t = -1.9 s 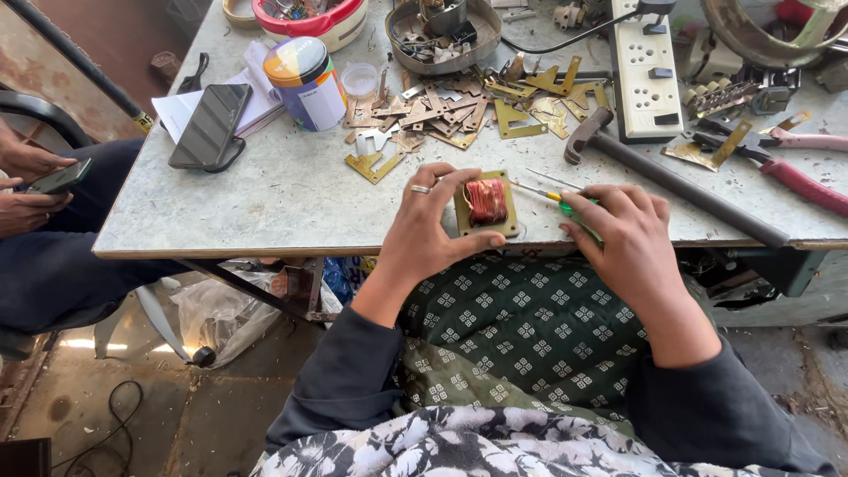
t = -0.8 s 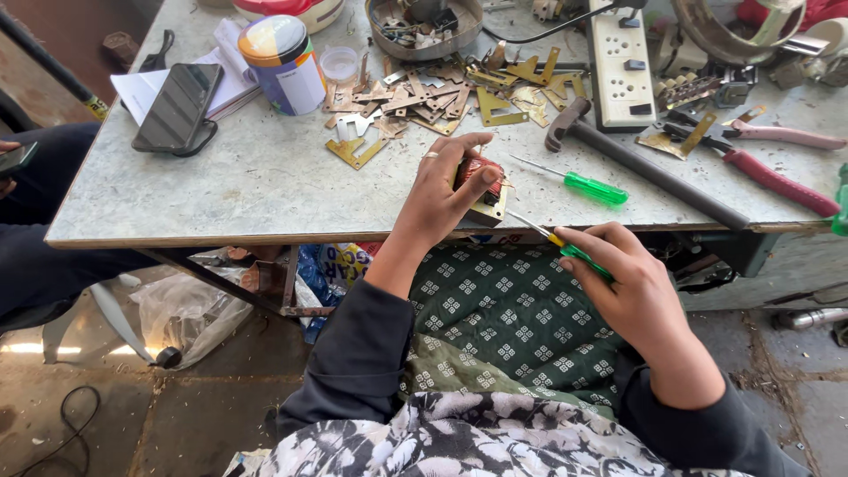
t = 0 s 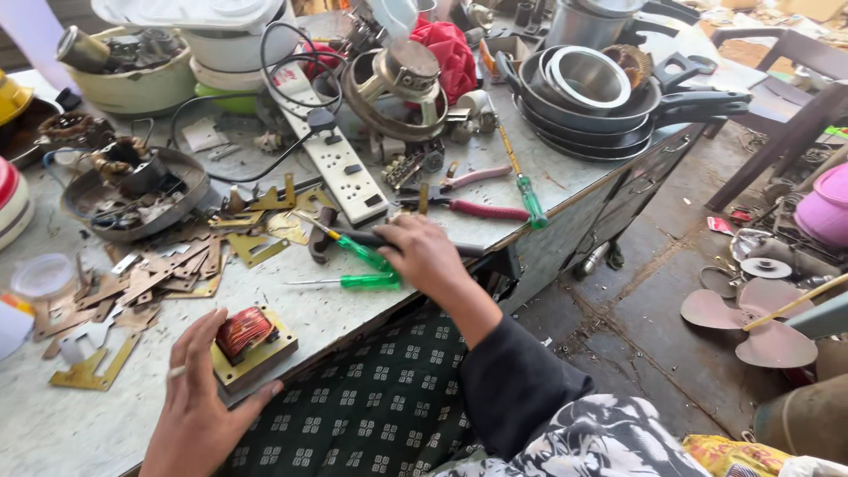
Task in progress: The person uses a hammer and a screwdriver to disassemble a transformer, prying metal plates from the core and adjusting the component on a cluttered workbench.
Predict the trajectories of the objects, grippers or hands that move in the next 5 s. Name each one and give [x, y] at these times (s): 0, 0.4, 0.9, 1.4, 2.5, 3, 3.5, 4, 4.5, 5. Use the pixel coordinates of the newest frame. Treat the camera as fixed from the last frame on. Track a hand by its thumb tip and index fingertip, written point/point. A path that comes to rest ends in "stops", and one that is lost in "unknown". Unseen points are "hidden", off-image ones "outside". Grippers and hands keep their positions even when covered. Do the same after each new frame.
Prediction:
small transformer with copper coil: [250, 346] [243, 347] [238, 348] [231, 355] [242, 350] [249, 348] [249, 350] [251, 364] stops
claw hammer with dark handle: [378, 241] [385, 232] [398, 239] [398, 283] [414, 269] [414, 269] [414, 269] [403, 249] [360, 289] [286, 327]
green screwdriver with yellow collar: [348, 244] [348, 244] [348, 244] [348, 244] [441, 449] [366, 312] [238, 246] stops
left hand: [272, 386]/[210, 316] [260, 381]/[215, 329] [261, 393]/[208, 369] [251, 390]/[238, 380] [251, 383]/[208, 357] [246, 389]/[229, 371] [254, 394]/[233, 372] [248, 398]/[217, 365] stops
right hand: [382, 250]/[381, 229] [392, 240]/[383, 215] [422, 266]/[412, 234] [410, 297]/[409, 271] [437, 421]/[409, 434] [358, 299]/[314, 292] [351, 263]/[331, 248] [421, 243]/[405, 219] [382, 287]/[357, 270] [363, 307]/[333, 283]

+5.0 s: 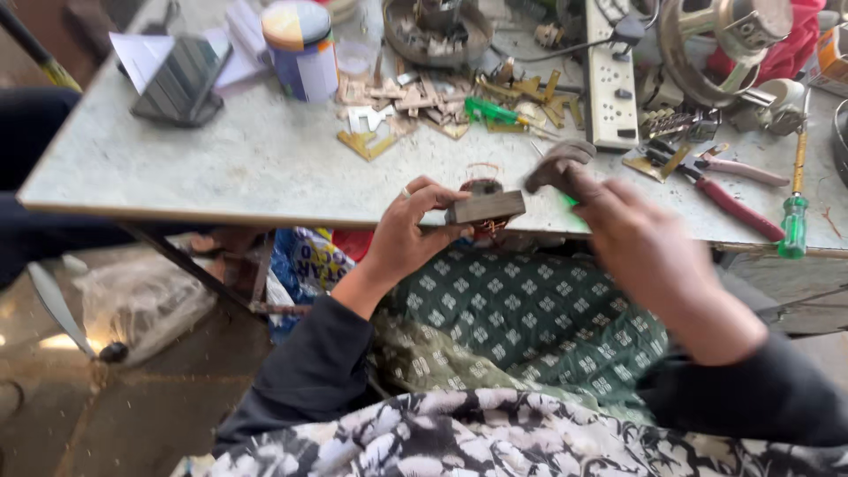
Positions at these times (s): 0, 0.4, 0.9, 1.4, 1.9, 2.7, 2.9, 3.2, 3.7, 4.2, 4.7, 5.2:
small transformer with copper coil: [485, 208] [483, 203] [487, 194] [493, 197] [503, 205] [513, 210] [513, 209] [514, 215] [516, 214] [509, 222] [502, 199] [493, 191]
claw hammer with dark handle: [583, 188] [610, 197] [612, 260] [612, 268] [734, 253] [614, 237] [689, 260] [590, 262] [619, 270] [634, 288] [677, 232] [656, 203]
left hand: [468, 233]/[467, 199] [470, 224]/[457, 195] [483, 222]/[456, 152] [502, 230]/[469, 164] [509, 253]/[492, 165] [503, 175]/[502, 175] [502, 174]/[500, 175] [504, 171]/[503, 173] [506, 171]/[506, 175] [530, 222]/[513, 175] [514, 166]/[478, 172] [468, 163]/[477, 144]
right hand: [604, 219]/[594, 184] [602, 222]/[602, 186] [600, 275]/[613, 238] [597, 284]/[610, 245] [679, 255]/[688, 232] [610, 276]/[613, 243] [675, 285]/[678, 251] [621, 287]/[622, 270] [624, 302]/[629, 272] [629, 311]/[641, 276] [640, 221]/[645, 188] [610, 192]/[609, 165]

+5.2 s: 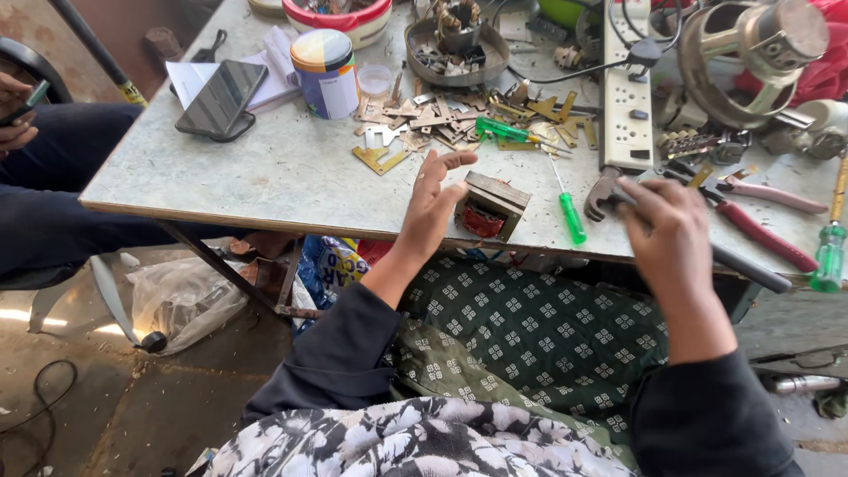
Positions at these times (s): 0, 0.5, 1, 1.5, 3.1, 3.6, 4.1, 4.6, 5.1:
small transformer with copper coil: [490, 208] [505, 209] [512, 211] [513, 208] [512, 205] [488, 203] [481, 197] [486, 214] [496, 222]
claw hammer with dark handle: [662, 225] [674, 229] [674, 229] [674, 229] hidden [678, 285] [621, 282] [614, 282] [596, 266]
left hand: [465, 181]/[476, 162] [486, 197]/[486, 176] [487, 196]/[493, 176] [500, 243]/[489, 182] [510, 251]/[520, 188] [494, 232]/[489, 172] [496, 225]/[466, 166] [497, 226]/[486, 181] [501, 181]/[510, 169]
right hand: [615, 213]/[613, 185] [528, 194]/[530, 173] [539, 185]/[530, 181] [544, 182]/[530, 176] unknown

